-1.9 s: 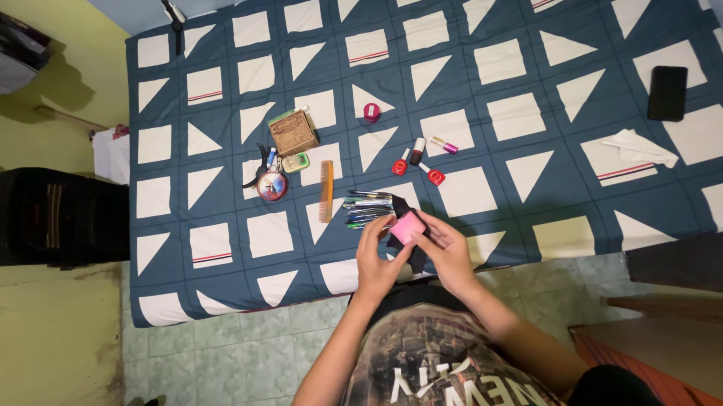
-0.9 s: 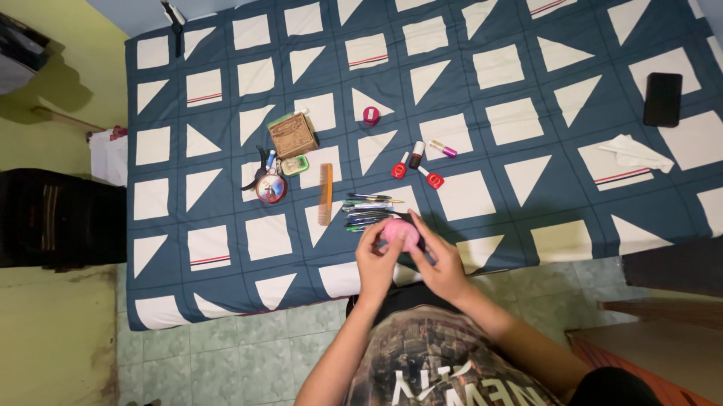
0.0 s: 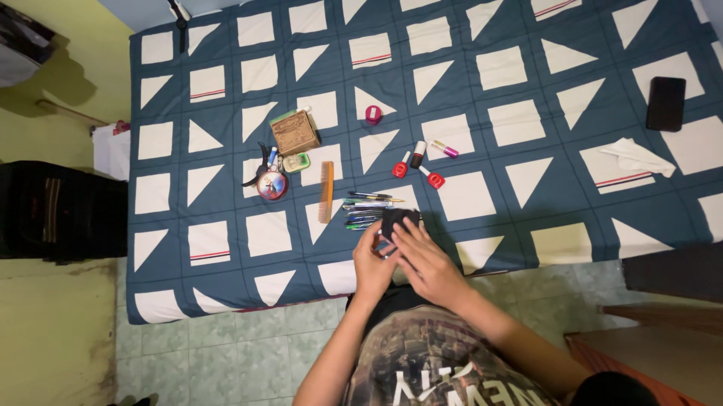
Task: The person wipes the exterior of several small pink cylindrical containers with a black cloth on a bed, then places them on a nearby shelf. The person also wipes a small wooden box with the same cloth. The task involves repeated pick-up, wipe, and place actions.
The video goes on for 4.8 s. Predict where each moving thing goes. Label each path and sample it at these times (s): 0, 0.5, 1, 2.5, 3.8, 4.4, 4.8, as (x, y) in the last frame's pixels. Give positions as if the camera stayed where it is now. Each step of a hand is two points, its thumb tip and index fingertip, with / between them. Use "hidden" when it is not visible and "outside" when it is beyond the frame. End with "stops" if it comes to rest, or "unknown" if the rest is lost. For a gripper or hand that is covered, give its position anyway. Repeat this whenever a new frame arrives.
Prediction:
black cloth: (398, 222) (395, 220) (395, 225) (394, 225) (415, 225) (398, 223) (396, 231)
left hand: (402, 245)/(388, 219) (406, 250)/(391, 222) (400, 248)/(388, 221) (403, 255)/(391, 228) (414, 257)/(398, 219) (407, 254)/(394, 226) (405, 254)/(392, 229)
right hand: (401, 260)/(395, 235) (413, 244)/(406, 223) (406, 261)/(396, 239) (404, 259)/(401, 241) (412, 249)/(417, 219) (409, 251)/(404, 233) (417, 259)/(405, 236)

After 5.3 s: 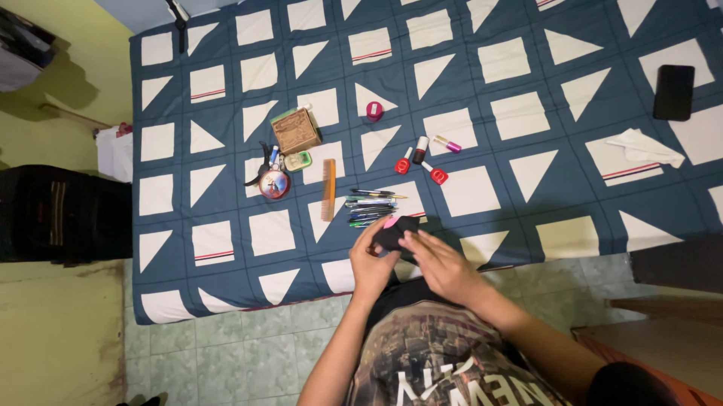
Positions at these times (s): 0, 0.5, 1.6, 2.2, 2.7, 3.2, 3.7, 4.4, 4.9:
small pink cylindrical container: (391, 223) hidden (405, 239) (402, 241) (392, 245) (342, 272) (271, 328) outside outside
black cloth: (396, 233) (398, 244) (449, 219) (448, 225) (436, 223) (436, 223) (436, 223) hidden hidden
left hand: (397, 251)/(388, 219) (406, 257)/(403, 228) (415, 253)/(403, 227) (411, 255)/(399, 230) (399, 258)/(386, 232) (351, 286)/(327, 263) (286, 356)/(254, 338) outside outside
right hand: (419, 257)/(408, 234) (424, 270)/(404, 254) (449, 225)/(445, 215) (440, 245)/(435, 225) (413, 249)/(399, 227) (351, 284)/(345, 262) (285, 337)/(276, 315) outside outside

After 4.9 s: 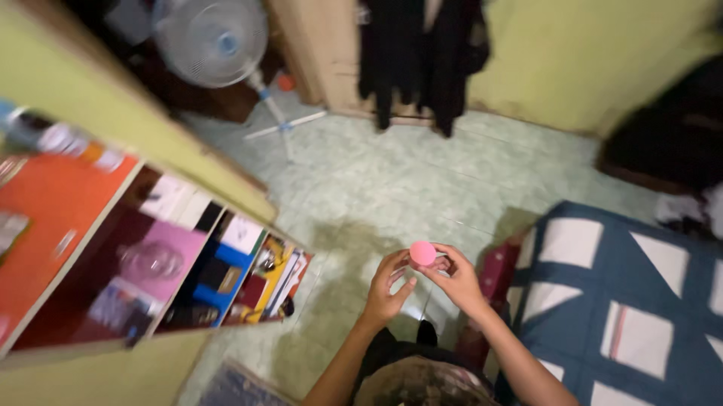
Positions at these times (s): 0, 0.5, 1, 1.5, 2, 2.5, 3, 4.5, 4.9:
small pink cylindrical container: (423, 254) (324, 284) (175, 329) outside outside outside outside outside outside
left hand: (414, 281)/(407, 252) (324, 314)/(308, 289) (185, 353)/(160, 336) outside outside outside outside (253, 265)/(267, 256) (346, 246)/(357, 241)
right hand: (424, 269)/(429, 244) (333, 296)/(332, 268) (202, 328)/(194, 299) outside outside outside outside (327, 229)/(323, 223) (405, 228)/(400, 222)

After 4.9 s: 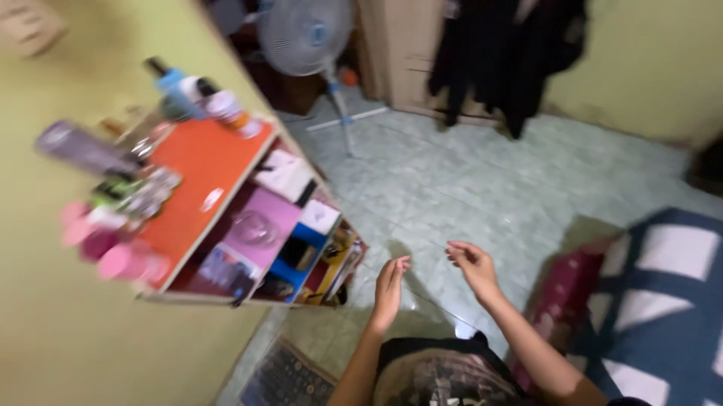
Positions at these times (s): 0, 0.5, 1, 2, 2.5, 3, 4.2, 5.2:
left hand: (398, 262)/(408, 258) (499, 231)/(506, 230) (573, 227)/(581, 233) (674, 306)/(678, 318) outside outside outside outside
right hand: (456, 250)/(451, 244) (555, 244)/(551, 235) (637, 249)/(636, 245) (708, 342)/(712, 341) outside outside outside outside

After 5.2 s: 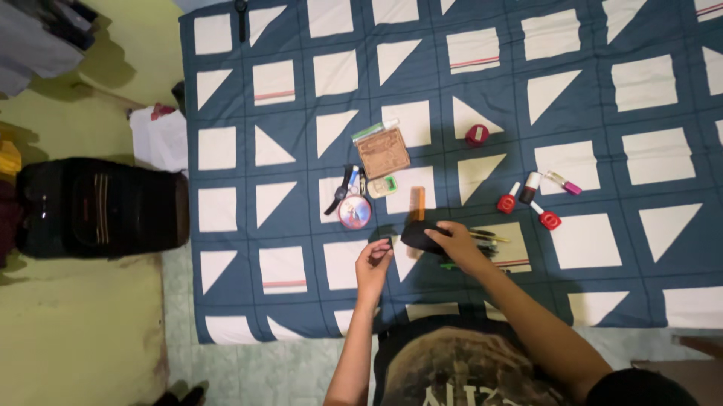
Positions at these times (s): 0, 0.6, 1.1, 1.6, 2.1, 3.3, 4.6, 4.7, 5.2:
black cloth: (423, 236) (410, 148) (398, 139) (407, 138) hidden (507, 245) (574, 403) outside outside
small wooden box: (383, 152) (381, 150) (385, 159) (384, 159) (400, 161) (471, 279) (523, 347) (525, 349) (536, 367)
left hand: (391, 254)/(387, 242) (370, 160)/(362, 144) (365, 148)/(368, 142) (366, 148)/(358, 134) (383, 150)/(376, 144) (449, 278)/(448, 261) (497, 357)/(503, 342) (500, 356)/(505, 344) (519, 364)/(520, 347)
right hand: (427, 232)/(432, 239) (402, 152)/(404, 138) (389, 140)/(388, 137) (393, 140)/(401, 131) (413, 141)/(409, 142) (518, 262)/(513, 227) outside outside outside/(570, 385)

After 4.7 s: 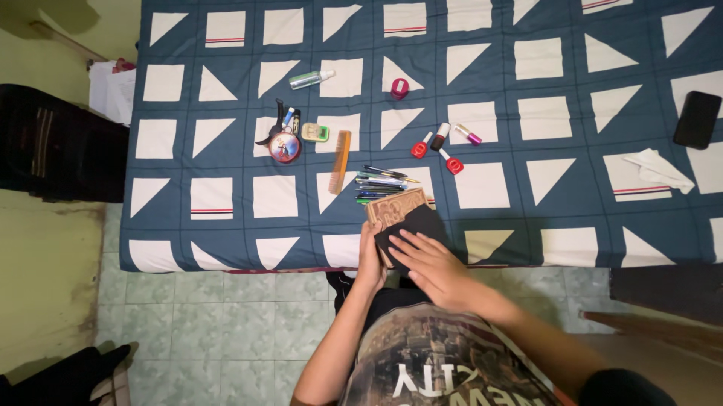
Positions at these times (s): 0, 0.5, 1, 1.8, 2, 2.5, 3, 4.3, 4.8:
black cloth: (411, 232) (412, 224) (426, 233) (421, 228) (424, 220) (418, 219) (423, 224) (429, 213) (462, 203)
small wooden box: (401, 223) (408, 237) (411, 234) (407, 220) (403, 221) (395, 219) (395, 216) (393, 216) (424, 220)
left hand: (376, 223)/(384, 218) (389, 228)/(395, 219) (388, 223)/(399, 217) (386, 224)/(389, 210) (383, 227)/(383, 208) (377, 229)/(374, 209) (375, 221)/(376, 214) (358, 220)/(366, 212) (399, 228)/(395, 210)
right hand: (411, 274)/(392, 248) (410, 246)/(405, 209) (417, 265)/(401, 233) (405, 262)/(401, 223) (414, 249)/(414, 209) (401, 248)/(395, 209) (401, 260)/(389, 224) (418, 252)/(415, 214) (444, 221)/(466, 185)

